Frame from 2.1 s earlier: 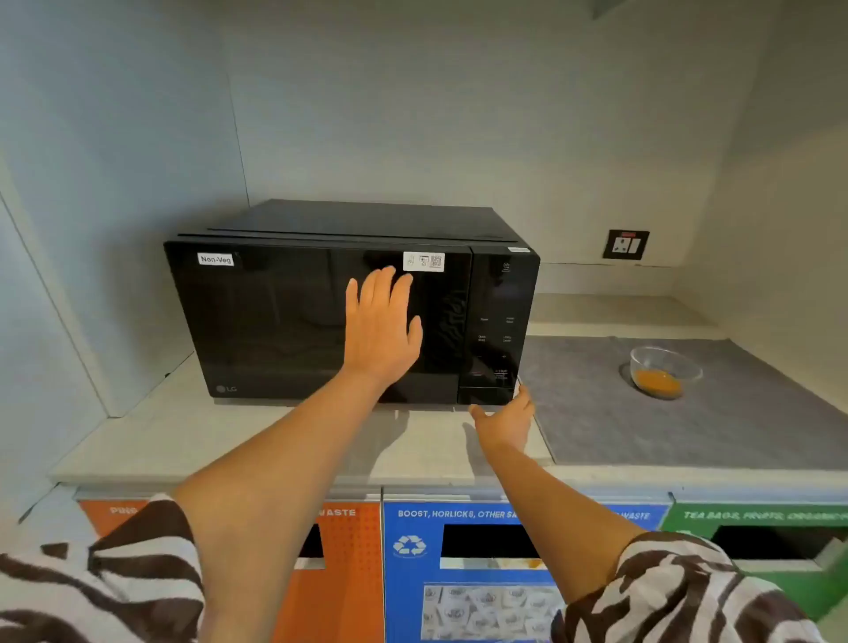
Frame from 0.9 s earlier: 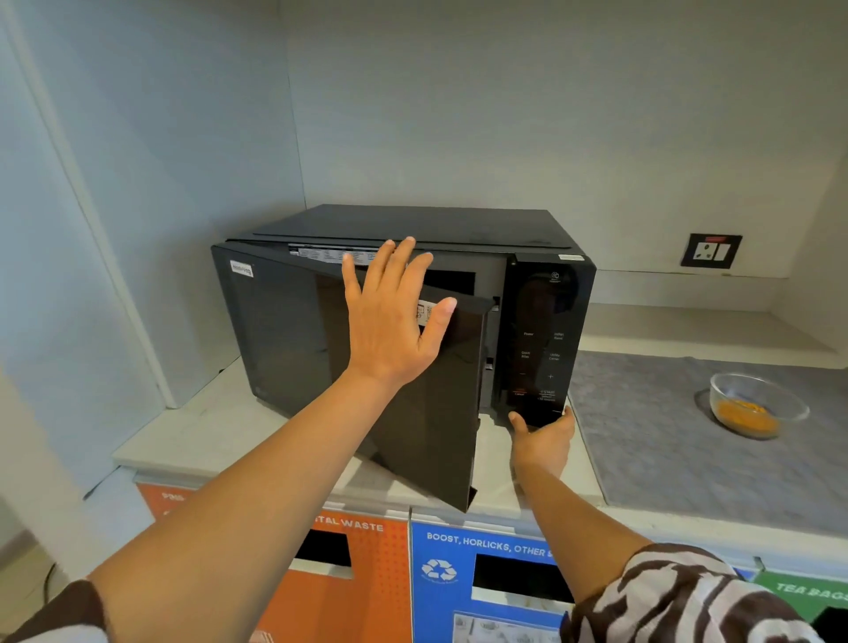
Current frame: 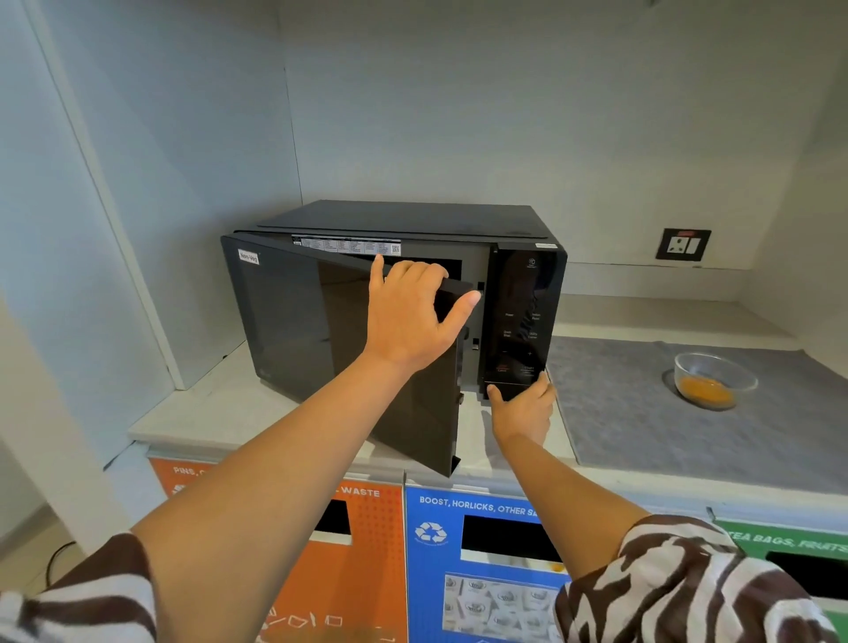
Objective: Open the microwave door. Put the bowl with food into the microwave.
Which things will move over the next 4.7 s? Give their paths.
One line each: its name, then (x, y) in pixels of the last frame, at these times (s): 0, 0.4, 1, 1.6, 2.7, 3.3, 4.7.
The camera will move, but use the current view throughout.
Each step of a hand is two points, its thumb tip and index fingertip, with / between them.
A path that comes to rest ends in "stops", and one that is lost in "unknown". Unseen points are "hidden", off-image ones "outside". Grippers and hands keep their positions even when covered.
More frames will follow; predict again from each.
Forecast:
black microwave door: (338, 342) (332, 348) (303, 368) (242, 378) (217, 362) stops
left hand: (473, 286)/(448, 281) (432, 308)/(413, 308) (172, 381)/(194, 338) outside (108, 384)/(144, 353) (492, 400)/(490, 385) (652, 366)/(653, 361)
right hand: (492, 386)/(543, 373) (471, 399)/(511, 383) (318, 452)/(376, 425) (213, 478)/(279, 440) (263, 476)/(320, 429) (539, 440)/(562, 408) (751, 374)/(740, 390)

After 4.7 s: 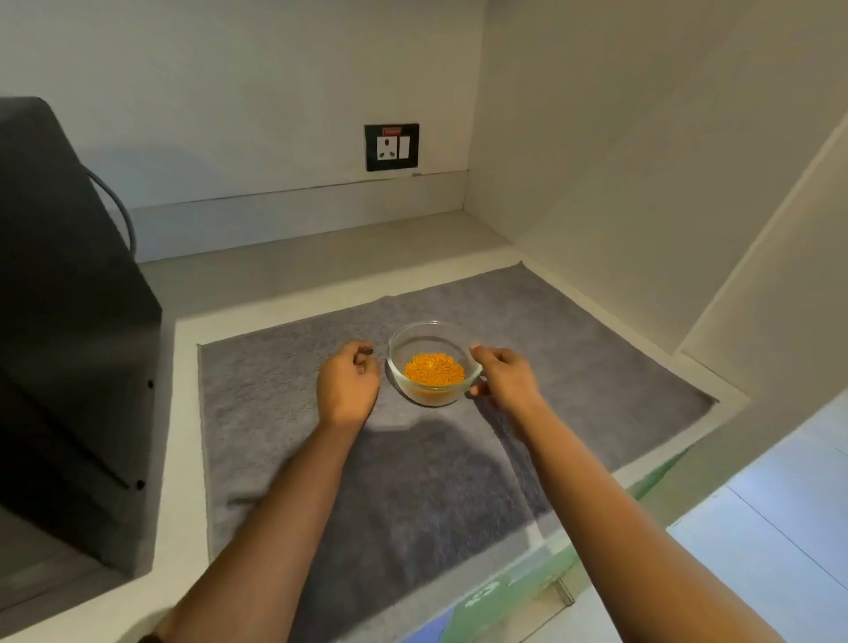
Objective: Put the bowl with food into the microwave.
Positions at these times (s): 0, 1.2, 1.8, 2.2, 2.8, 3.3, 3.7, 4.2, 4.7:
glass bowl with orange food: (433, 363) (450, 464) outside hidden outside outside outside outside outside
left hand: (365, 360)/(369, 346) (363, 449)/(371, 440) outside outside outside outside outside outside outside
right hand: (474, 345)/(468, 366) (522, 439)/(494, 441) outside unknown

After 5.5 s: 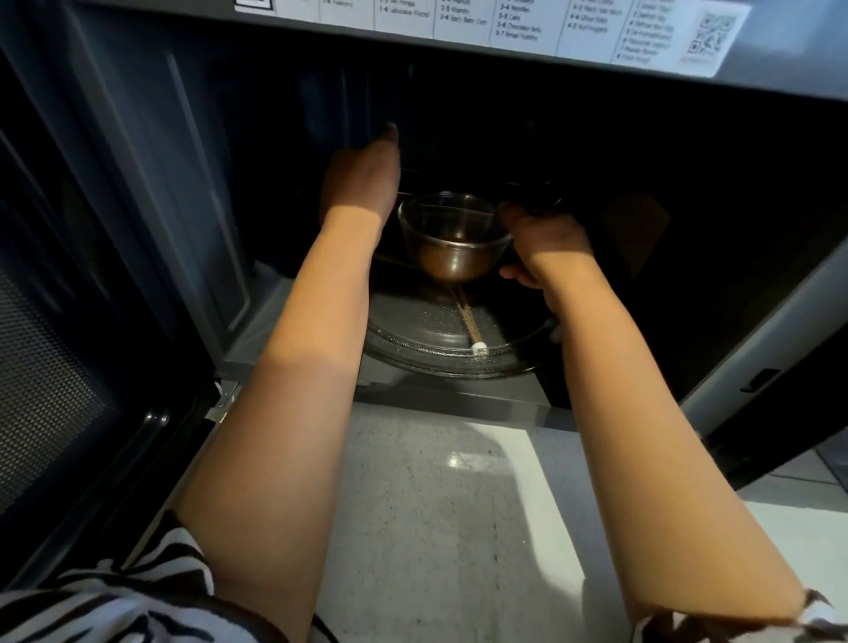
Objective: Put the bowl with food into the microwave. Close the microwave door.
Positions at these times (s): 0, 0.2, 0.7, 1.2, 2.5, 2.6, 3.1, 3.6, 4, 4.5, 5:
black microwave door: (60, 358) (60, 358) (60, 358) (60, 358) hidden hidden hidden hidden (513, 427) (504, 353) (513, 348)
left hand: (394, 111)/(383, 161) (427, 125)/(401, 153) (444, 146)/(445, 208) unknown
right hand: (502, 202)/(512, 232) (498, 202)/(502, 240) (533, 208)/(544, 248) unknown

